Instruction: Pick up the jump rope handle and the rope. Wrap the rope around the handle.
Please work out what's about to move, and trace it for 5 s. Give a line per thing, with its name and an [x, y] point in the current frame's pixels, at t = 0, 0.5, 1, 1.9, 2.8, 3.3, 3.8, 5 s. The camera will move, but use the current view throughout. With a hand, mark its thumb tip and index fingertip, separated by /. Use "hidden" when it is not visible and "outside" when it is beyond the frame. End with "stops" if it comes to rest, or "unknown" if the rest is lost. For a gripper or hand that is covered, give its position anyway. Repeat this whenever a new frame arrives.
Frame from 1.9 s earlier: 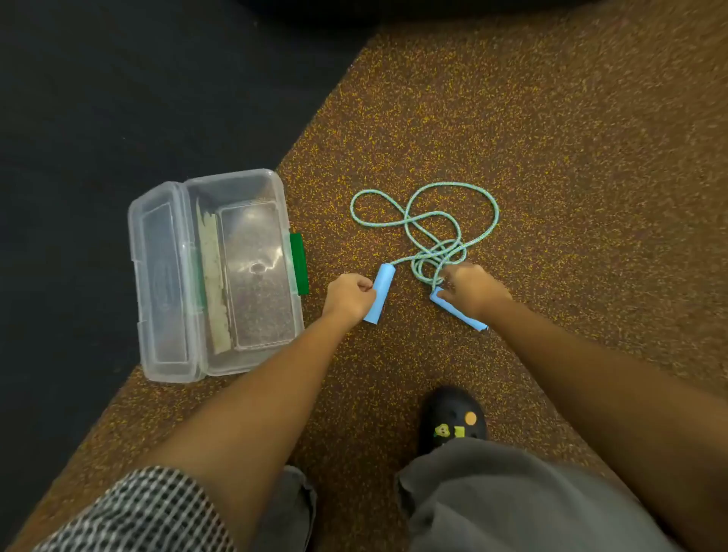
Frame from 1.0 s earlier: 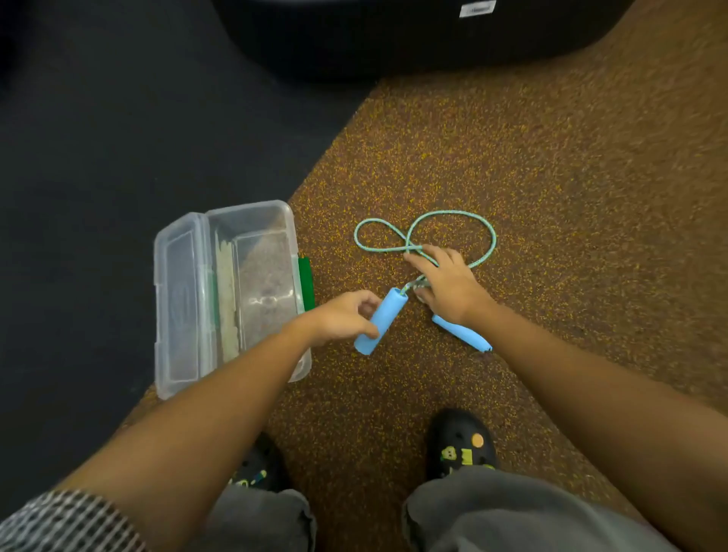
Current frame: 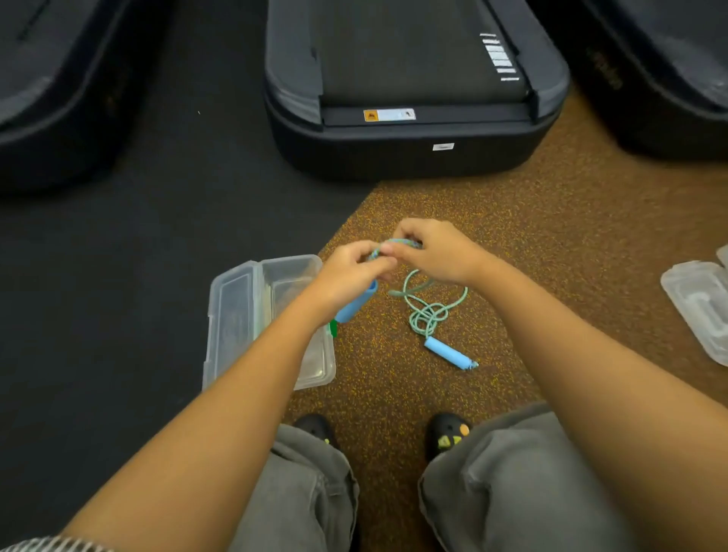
green jump rope with blue handles: [398, 285] [390, 281] [384, 260] [362, 238] [376, 242] [366, 236] [359, 246] [370, 232]
left hand: [394, 261]/[399, 261] [392, 228]/[386, 270] [389, 222]/[402, 230] [346, 179]/[368, 175] [390, 193]/[407, 250] [358, 173]/[393, 167] [364, 202]/[376, 201] [382, 200]/[396, 183]
right hand: [382, 246]/[393, 254] [396, 235]/[406, 243] [397, 210]/[402, 218] [376, 248]/[389, 259] [383, 200]/[400, 206] [373, 234]/[378, 239] [369, 254]/[378, 258] [380, 251]/[380, 253]

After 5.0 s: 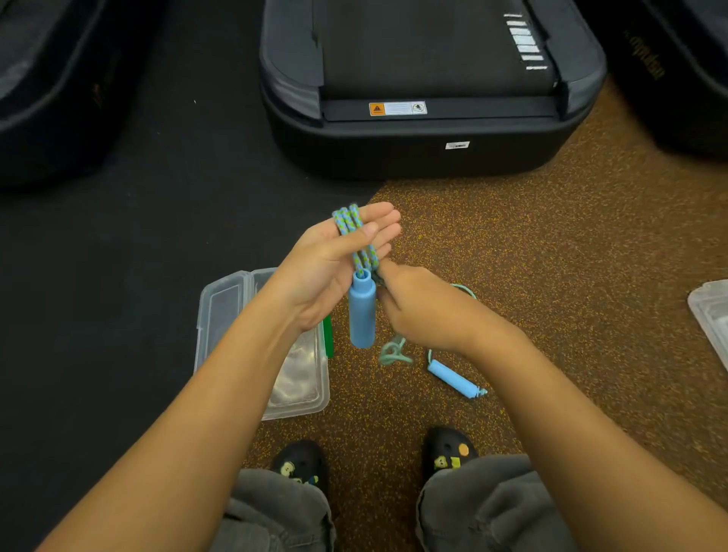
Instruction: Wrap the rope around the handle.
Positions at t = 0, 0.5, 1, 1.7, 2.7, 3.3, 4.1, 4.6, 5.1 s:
green jump rope with blue handles: [362, 267] [361, 280] [372, 290] [360, 264] [366, 270] [357, 260] [361, 256] [364, 234] [374, 275]
left hand: [377, 230]/[395, 209] [387, 233]/[402, 264] [386, 213]/[378, 258] [375, 216]/[391, 209] [357, 191]/[366, 222] [365, 216]/[390, 227] [339, 181]/[368, 203] [381, 226]/[405, 225] [391, 218]/[385, 255]
right hand: [374, 288]/[374, 291] [367, 268]/[377, 274] [393, 224]/[398, 260] [365, 282]/[368, 279] [381, 244]/[382, 273] [354, 285]/[366, 294] [381, 253]/[386, 275] [358, 271]/[360, 280] [406, 244]/[414, 256]

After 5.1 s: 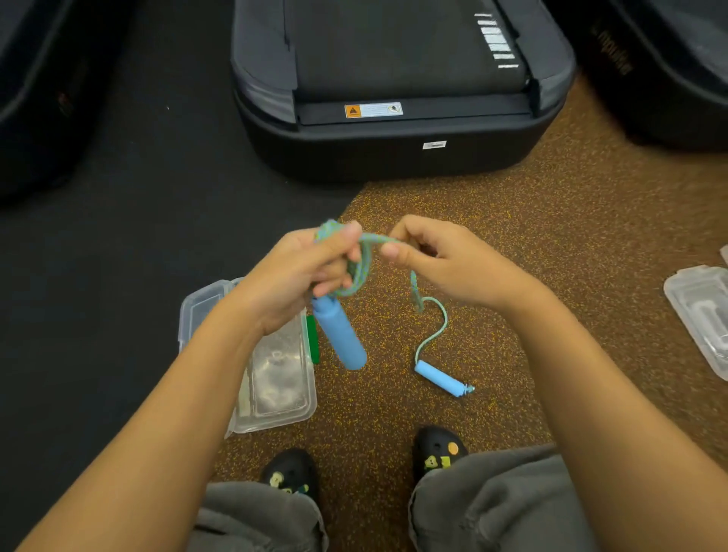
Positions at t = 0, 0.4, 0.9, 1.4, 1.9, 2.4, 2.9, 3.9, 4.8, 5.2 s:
green jump rope with blue handles: [347, 282] [354, 291] [339, 257] [332, 256] [382, 288] [366, 280] [368, 274] [348, 262] [370, 284] [345, 262]
left hand: [360, 224]/[357, 261] [360, 222]/[353, 260] [322, 196]/[351, 199] [334, 213]/[359, 213] [395, 234]/[413, 301] [375, 230]/[380, 267] [373, 220]/[384, 246] [353, 233]/[366, 251] [372, 218]/[376, 273] [328, 207]/[348, 228]
right hand: [379, 249]/[387, 261] [413, 220]/[412, 252] [373, 255]/[379, 286] [332, 283]/[341, 290] [380, 227]/[394, 232] [368, 227]/[366, 261] [374, 215]/[373, 229] [343, 309]/[341, 305] [382, 233]/[392, 251] [376, 305]/[373, 295]

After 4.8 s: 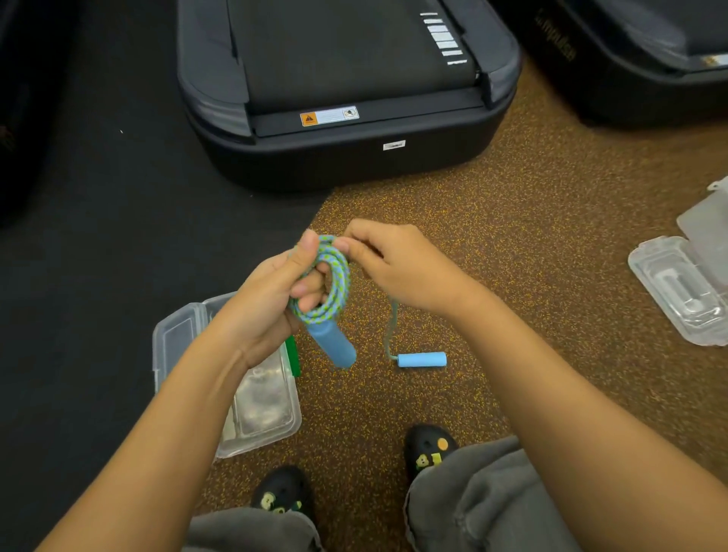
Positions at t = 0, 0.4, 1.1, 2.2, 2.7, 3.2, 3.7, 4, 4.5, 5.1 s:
green jump rope with blue handles: [324, 296] [302, 274] [322, 294] [275, 264] [292, 258] [321, 299] [271, 261] [265, 260] [284, 250] [310, 305]
left hand: [317, 230]/[326, 285] [277, 221]/[298, 241] [330, 243]/[345, 265] [258, 206]/[270, 232] [303, 224]/[293, 254] [352, 287]/[344, 277] [251, 209]/[249, 249] [256, 216]/[257, 230] [310, 232]/[296, 246] [338, 258]/[326, 288]
right hand: [333, 243]/[345, 260] [340, 314]/[337, 304] [307, 294]/[320, 297] [307, 310]/[301, 304] [279, 292]/[293, 287] [305, 257]/[339, 248] [297, 270]/[301, 275] [295, 318]/[298, 315] [290, 291]/[294, 282] [298, 283]/[296, 239]

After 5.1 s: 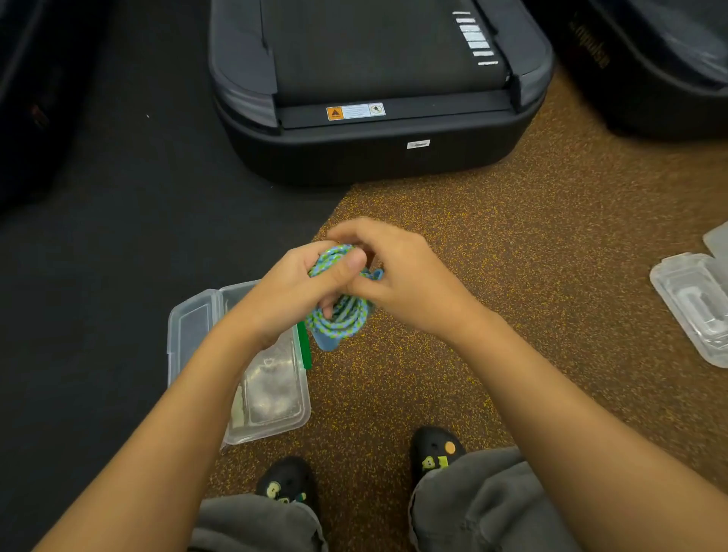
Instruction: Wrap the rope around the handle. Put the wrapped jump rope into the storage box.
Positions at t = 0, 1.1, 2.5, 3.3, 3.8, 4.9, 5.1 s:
green jump rope with blue handles: [339, 298] [377, 249] [288, 315] [214, 367] [227, 347] [262, 359] [259, 359]
left hand: [373, 253]/[356, 282] [350, 269]/[357, 237] [263, 270]/[239, 243] [219, 331]/[186, 302] [237, 324]/[225, 313] [264, 364]/[247, 353] [261, 368]/[239, 351]
right hand: [327, 276]/[327, 232] [379, 206]/[388, 211] [344, 298]/[319, 334] [202, 355]/[211, 329] [235, 335]/[244, 319] [266, 363]/[283, 347] [272, 364]/[289, 343]

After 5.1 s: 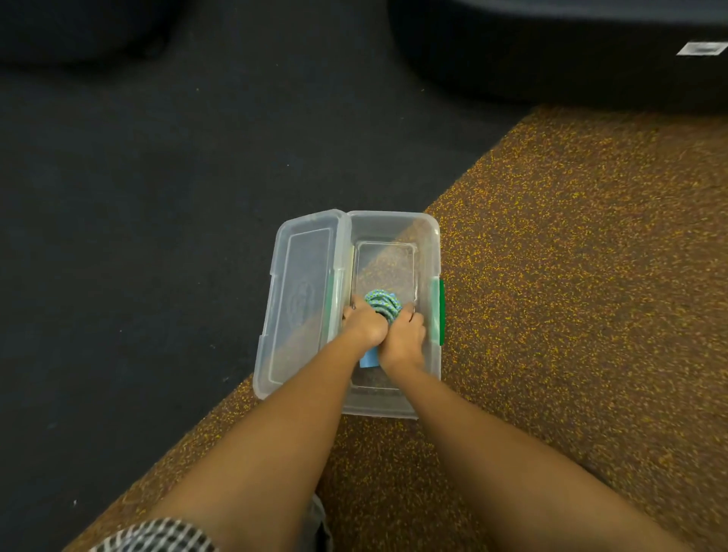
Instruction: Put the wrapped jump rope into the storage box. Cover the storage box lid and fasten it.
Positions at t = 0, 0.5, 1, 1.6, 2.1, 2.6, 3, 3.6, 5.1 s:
clear plastic box lid: [301, 302] [301, 302] [276, 324] [298, 313] [373, 320] [377, 317] stops
left hand: [380, 324]/[352, 295] [341, 264]/[346, 269] [210, 291]/[222, 287] [268, 295]/[271, 297] [335, 306]/[345, 305] [339, 308]/[342, 300] [341, 309]/[336, 301] [342, 309]/[319, 280] [340, 305]/[336, 298]
right hand: [392, 323]/[414, 302] [423, 286]/[420, 288] [310, 349]/[341, 323] [361, 342]/[368, 318] [435, 351]/[440, 331] [436, 351]/[437, 333] [436, 350]/[436, 340] [422, 321]/[440, 287] [432, 312]/[434, 311]

